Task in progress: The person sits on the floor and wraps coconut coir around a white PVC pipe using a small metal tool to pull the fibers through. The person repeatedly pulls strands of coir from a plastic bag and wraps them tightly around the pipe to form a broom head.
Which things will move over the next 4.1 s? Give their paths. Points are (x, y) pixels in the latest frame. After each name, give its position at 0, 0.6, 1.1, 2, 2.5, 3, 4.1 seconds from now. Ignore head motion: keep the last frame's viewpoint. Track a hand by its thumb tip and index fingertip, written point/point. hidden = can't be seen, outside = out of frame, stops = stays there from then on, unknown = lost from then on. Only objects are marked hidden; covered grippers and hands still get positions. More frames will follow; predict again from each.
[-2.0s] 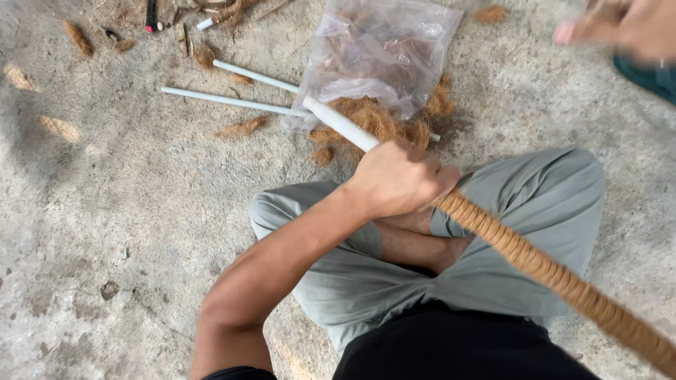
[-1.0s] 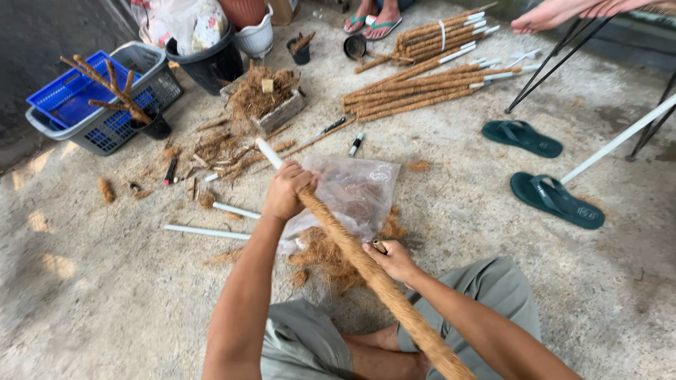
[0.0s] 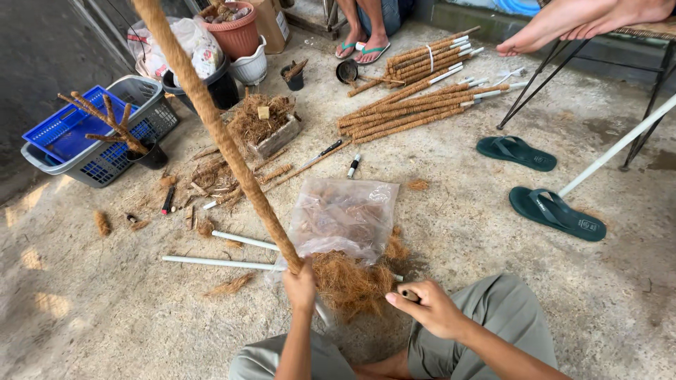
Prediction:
coir-wrapped white PVC pipe: (227, 150) (330, 193) (377, 245) (449, 240) (537, 328) outside (402, 314)
small brownish tube tool: (410, 296) (498, 335) (523, 349) outside (505, 248) hidden (398, 277)
left hand: (309, 255)/(312, 272) (383, 288)/(387, 293) (388, 280)/(386, 289) (437, 258)/(433, 258) (483, 311)/(479, 312) (494, 360)/(483, 360) (351, 218)/(344, 228)
right hand: (390, 297)/(416, 314) (477, 331)/(508, 344) (497, 345)/(528, 369) (444, 375)/outside (483, 269)/(508, 276) unknown

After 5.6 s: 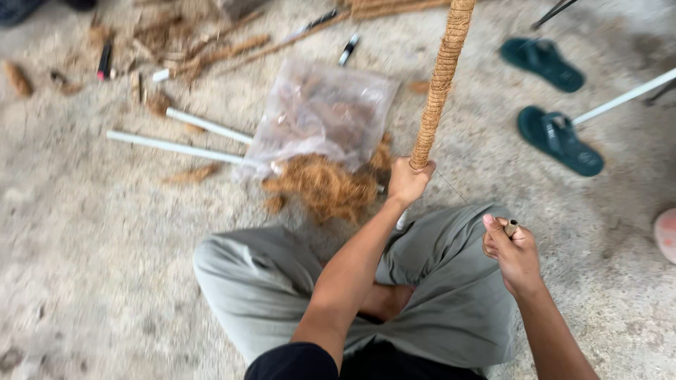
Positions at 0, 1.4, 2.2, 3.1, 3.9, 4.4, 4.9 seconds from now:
coir-wrapped white PVC pipe: (440, 84) (533, 164) (519, 345) (463, 249) outside (451, 81) (436, 127)
small brownish tube tool: (511, 228) (457, 236) (544, 225) (417, 143) (461, 161) (512, 228) (501, 238)
left hand: (431, 166)/(424, 176) (475, 179)/(470, 179) (484, 288)/(476, 280) (416, 89)/(404, 102) (380, 88)/(377, 98) (445, 162)/(438, 173) (441, 178)/(437, 188)
right hand: (489, 220)/(498, 246) (455, 228)/(480, 234) (526, 239)/(571, 243) (406, 143)/(401, 148) (441, 155)/(449, 179) (492, 218)/(506, 246) (483, 231)/(506, 257)

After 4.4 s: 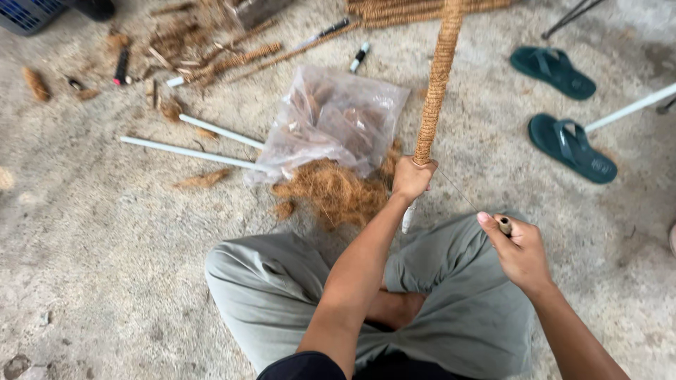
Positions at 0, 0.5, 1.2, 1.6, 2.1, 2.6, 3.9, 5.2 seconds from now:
coir-wrapped white PVC pipe: (438, 79) (426, 127) (552, 157) (546, 278) (528, 332) (477, 274) (302, 184) (439, 94)
small brownish tube tool: (505, 226) (495, 237) (499, 234) (540, 181) (531, 215) (451, 191) (314, 136) (543, 243)
left hand: (436, 162)/(430, 173) (433, 178)/(430, 189) (483, 183)/(472, 176) (487, 240)/(483, 241) (489, 266)/(478, 264) (450, 175)/(448, 179) (235, 98)/(235, 107) (456, 178)/(447, 191)
right hand: (484, 217)/(500, 245) (476, 231)/(501, 257) (496, 227)/(523, 233) (534, 193)/(545, 196) (507, 227)/(547, 243) (435, 194)/(438, 207) (298, 137)/(302, 144) (521, 231)/(531, 261)

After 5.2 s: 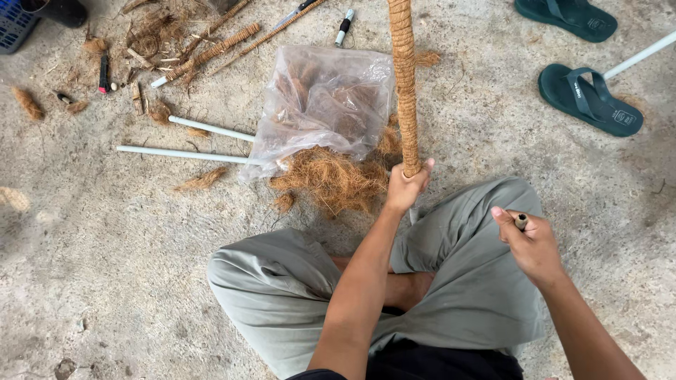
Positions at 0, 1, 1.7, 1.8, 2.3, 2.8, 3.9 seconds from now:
coir-wrapped white PVC pipe: (405, 84) (422, 109) (419, 74) (402, 79) (383, 82) (403, 78) (425, 62)
small brownish tube tool: (522, 222) (528, 206) (525, 199) (518, 198) (516, 204) (511, 206) (506, 234)
left hand: (433, 166)/(426, 180) (421, 153)/(424, 167) (421, 184)/(422, 182) (422, 188)/(417, 188) (420, 182)/(412, 186) (422, 182)/(418, 194) (427, 168)/(425, 184)
right hand: (499, 211)/(512, 240) (504, 194)/(517, 220) (504, 192)/(528, 218) (500, 193)/(525, 219) (493, 195)/(514, 220) (491, 201)/(506, 216) (483, 226)/(505, 252)

